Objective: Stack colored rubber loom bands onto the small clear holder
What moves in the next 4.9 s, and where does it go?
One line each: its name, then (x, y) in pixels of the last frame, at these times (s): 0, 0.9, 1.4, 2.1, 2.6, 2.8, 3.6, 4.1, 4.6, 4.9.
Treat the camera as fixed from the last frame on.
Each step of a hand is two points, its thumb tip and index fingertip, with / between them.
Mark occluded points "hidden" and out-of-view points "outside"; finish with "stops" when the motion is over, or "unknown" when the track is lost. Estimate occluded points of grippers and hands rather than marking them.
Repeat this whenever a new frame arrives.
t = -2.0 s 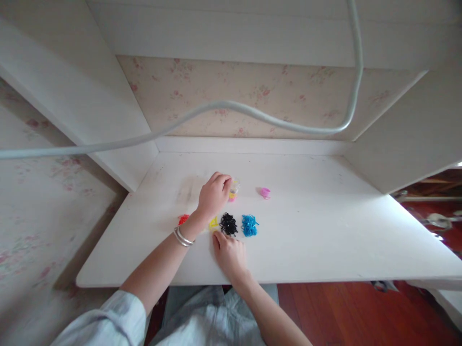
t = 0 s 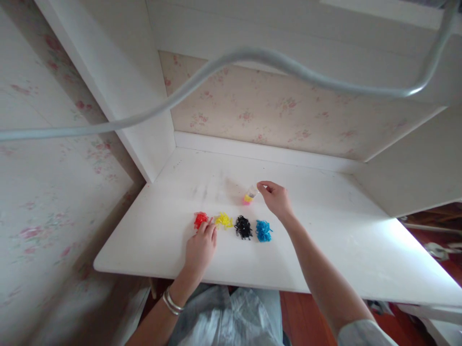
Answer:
yellow loom band: hidden hidden hidden hidden hidden (237, 222) (258, 186) hidden hidden hidden
yellow loom band: hidden hidden hidden hidden (212, 221) (212, 222) (214, 224) (216, 225) (222, 222) (253, 190)
left hand: (214, 230)/(216, 225) (217, 229)/(218, 225) (215, 228)/(215, 225) (211, 227)/(212, 225) (211, 226)/(212, 224) (211, 226)/(212, 224) (214, 228)/(215, 224) (214, 228)/(218, 224) (222, 223)/(223, 222) (252, 192)/(252, 191)
right hand: (260, 184)/(258, 186) (246, 213)/(242, 215) (233, 226)/(234, 231) (232, 224)/(233, 229) (238, 223)/(237, 230) (239, 222)/(237, 227) (264, 184)/(261, 186) (232, 235)/(226, 237) (228, 234)/(225, 236) (228, 234)/(225, 232)

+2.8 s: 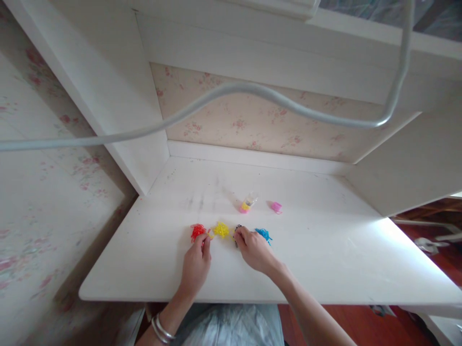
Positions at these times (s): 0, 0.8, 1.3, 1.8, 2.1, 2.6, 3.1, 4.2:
yellow loom band: (235, 234) (256, 195) hidden hidden hidden hidden hidden hidden
yellow loom band: (210, 235) (212, 238) (214, 238) (221, 235) (251, 201) (258, 191) hidden hidden
yellow loom band: hidden hidden hidden hidden hidden hidden (230, 244) (261, 190)
left hand: (209, 240)/(210, 238) (212, 242)/(213, 237) (213, 242)/(216, 237) (220, 237)/(221, 235) (250, 203)/(250, 202) (256, 191)/(259, 189) (228, 231)/(228, 226) (226, 245)/(226, 245)
right hand: (238, 234)/(236, 239) (262, 192)/(258, 194) (231, 249)/(225, 251) (227, 247)/(224, 249) (227, 247)/(224, 244) (228, 248)/(223, 244) (234, 250)/(227, 244) (266, 193)/(261, 189)

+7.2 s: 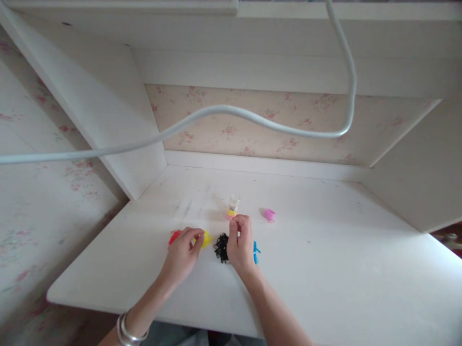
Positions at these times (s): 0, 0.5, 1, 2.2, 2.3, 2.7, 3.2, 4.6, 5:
yellow loom band: (232, 219) (233, 216) (237, 212) (238, 195) (237, 194) (232, 198) hidden hidden hidden
yellow loom band: hidden hidden hidden hidden hidden hidden (191, 238) (235, 194) (234, 193)
left hand: (203, 236)/(205, 233) (197, 249)/(199, 247) (192, 248)/(196, 244) (191, 241)/(194, 240) (190, 241)/(194, 241) (190, 241)/(193, 242) (191, 241)/(194, 241) (233, 193)/(236, 192) (232, 191)/(236, 191)
right hand: (233, 224)/(231, 221) (237, 220)/(234, 219) (240, 215)/(239, 213) (243, 201)/(238, 192) (242, 202)/(237, 193) (237, 202)/(231, 196) (238, 207)/(233, 199) (208, 251)/(208, 253) (208, 243)/(209, 248)

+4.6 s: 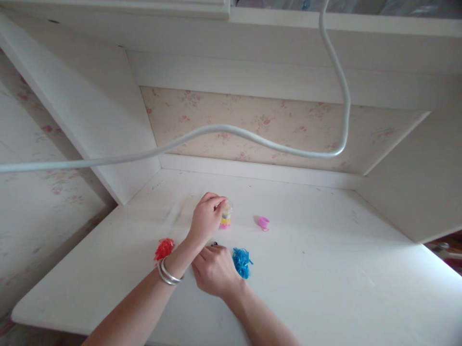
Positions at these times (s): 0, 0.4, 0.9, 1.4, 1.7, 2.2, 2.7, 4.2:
yellow loom band: hidden hidden (215, 230) (234, 210) (236, 211) (236, 210) (233, 205) hidden
left hand: (225, 200)/(228, 200) (224, 199)/(229, 199) (190, 227)/(194, 226) (183, 266)/(186, 262) (180, 265)/(184, 263) (183, 263)/(184, 258) (183, 260)/(186, 257) (173, 254)/(175, 248)
right hand: (197, 263)/(197, 265) (196, 255)/(198, 260) (219, 235)/(214, 231) (239, 218)/(237, 211) (241, 215)/(240, 211) (241, 214)/(238, 211) (239, 207)/(238, 206) (196, 258)/(200, 262)

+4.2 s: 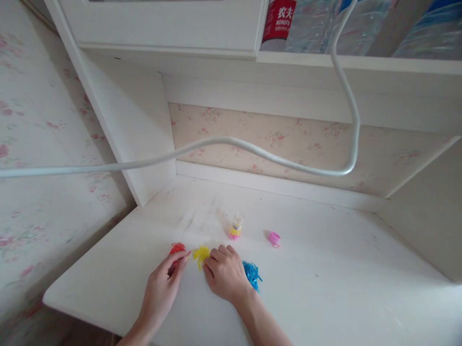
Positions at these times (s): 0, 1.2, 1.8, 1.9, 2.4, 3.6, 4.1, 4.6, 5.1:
yellow loom band: hidden (236, 228) (245, 222) (248, 225) (252, 223) hidden hidden hidden hidden
yellow loom band: hidden hidden hidden hidden hidden hidden (194, 258) (195, 257) (235, 207)
left hand: (187, 256)/(188, 251) (209, 240)/(212, 236) (195, 266)/(196, 264) (193, 266)/(195, 264) (194, 266)/(196, 260) (198, 267)/(200, 263) (191, 261)/(194, 256) (194, 260)/(195, 256) (232, 208)/(234, 203)
right hand: (206, 264)/(210, 269) (239, 235)/(234, 230) (250, 227)/(247, 225) (253, 228)/(250, 224) (256, 226)/(253, 222) (248, 226)/(246, 222) (215, 257)/(214, 256) (215, 260)/(216, 265) (221, 249)/(219, 252)

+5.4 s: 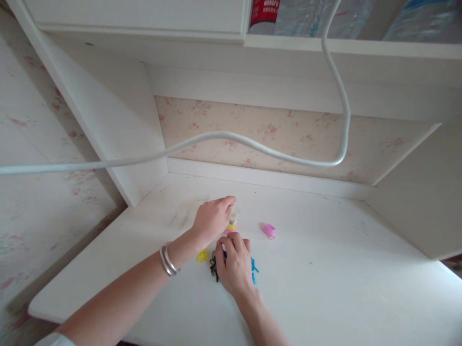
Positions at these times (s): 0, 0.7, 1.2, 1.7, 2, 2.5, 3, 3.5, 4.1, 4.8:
yellow loom band: hidden (239, 228) (245, 222) (236, 208) (236, 208) hidden hidden hidden hidden hidden
left hand: (230, 206)/(236, 202) (202, 247)/(206, 245) (195, 266)/(197, 263) (190, 263)/(194, 260) (188, 260)/(191, 259) (184, 257)/(188, 260) (184, 256)/(187, 257) (183, 256)/(186, 261) (182, 256)/(187, 257) (182, 259)/(187, 255)
right hand: (222, 244)/(218, 244) (243, 233)/(240, 229) (247, 225)/(246, 223) (242, 210)/(239, 209) (239, 209)/(236, 209) (221, 249)/(216, 243) (197, 265)/(199, 268) (200, 262)/(201, 264) (200, 264)/(198, 266) (212, 274)/(209, 271)

